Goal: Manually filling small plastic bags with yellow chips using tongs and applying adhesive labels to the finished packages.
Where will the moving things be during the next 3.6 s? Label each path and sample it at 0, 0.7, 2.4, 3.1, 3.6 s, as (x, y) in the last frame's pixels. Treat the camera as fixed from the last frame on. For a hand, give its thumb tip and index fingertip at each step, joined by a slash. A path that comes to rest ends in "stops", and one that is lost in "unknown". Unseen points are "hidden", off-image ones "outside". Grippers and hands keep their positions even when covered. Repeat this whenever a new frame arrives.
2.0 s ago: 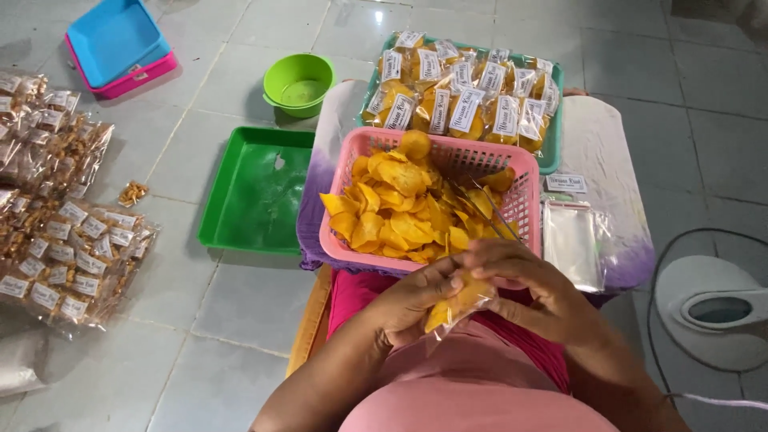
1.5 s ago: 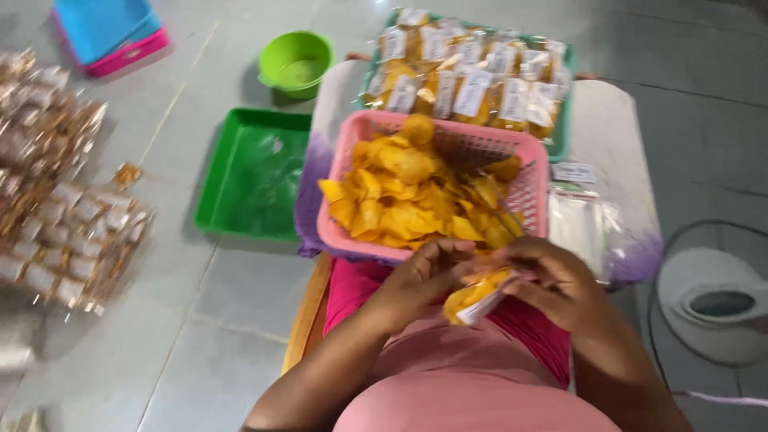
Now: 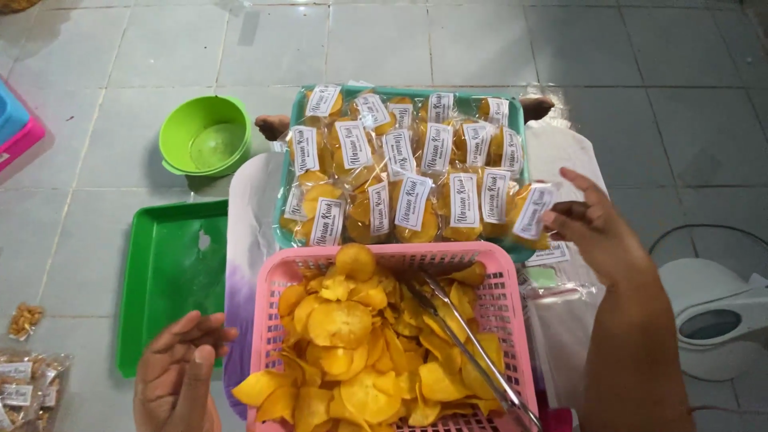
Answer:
small labeled bag of yellow chips: (529, 214) (501, 226) (501, 226) (501, 226) (480, 199)
teal tray of packaged chips: (402, 168) (402, 168) (402, 168) (400, 184) (371, 153)
dark green plastic tray: (182, 286) (182, 286) (178, 399) outside outside
left hand: (204, 349)/(195, 317) (239, 336)/(239, 304) outside (286, 214)/(294, 199) (259, 200)/(250, 168)
right hand: (550, 219)/(565, 172) (519, 225)/(524, 188) (524, 230)/(528, 207) (522, 233)/(521, 214) (499, 198)/(500, 178)

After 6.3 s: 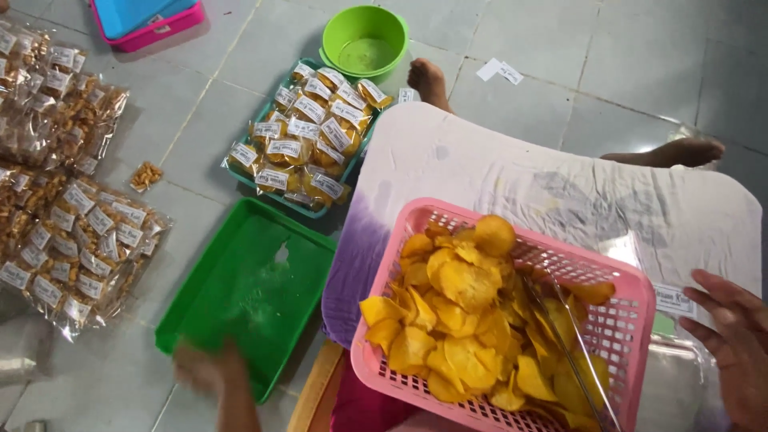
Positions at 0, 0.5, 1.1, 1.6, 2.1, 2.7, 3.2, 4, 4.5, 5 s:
dark green plastic tray: (250, 294) (215, 328) (177, 115) (512, 104) (523, 148) (524, 154) (521, 159) (521, 170) stops
left hand: (229, 336)/(190, 335) (201, 415)/(203, 416) (55, 231)/(51, 226) (374, 103)/(373, 89) (384, 148)/(378, 138) (386, 166)/(372, 133) (384, 165)/(364, 133) (284, 228)/(270, 199) (345, 316)/(338, 293) outside
right hand: (727, 311)/(712, 277) (699, 332)/(682, 296) (677, 340)/(666, 301) (650, 344)/(638, 304) (631, 345)/(631, 299) (614, 348)/(604, 314) (650, 346)/(642, 313) (700, 354)/(696, 324) (676, 402)/(702, 385) (689, 409)/(686, 389)

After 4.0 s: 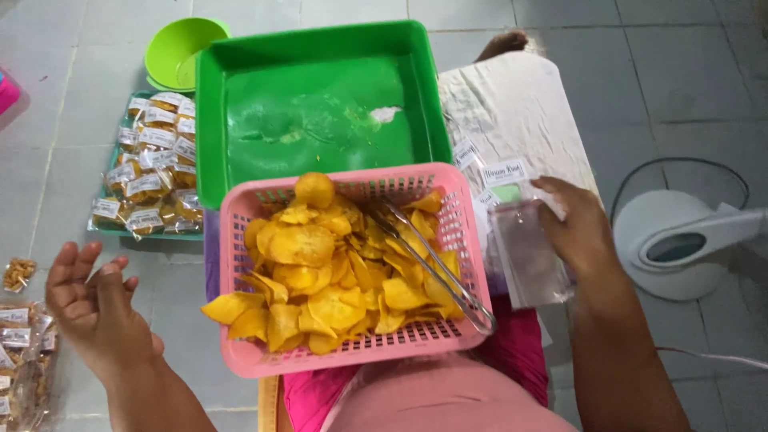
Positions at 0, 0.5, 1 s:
left hand: (108, 271)/(73, 250) (162, 323)/(136, 305) outside
right hand: (543, 206)/(534, 183) (546, 254)/(562, 230) (556, 254)/(549, 239)

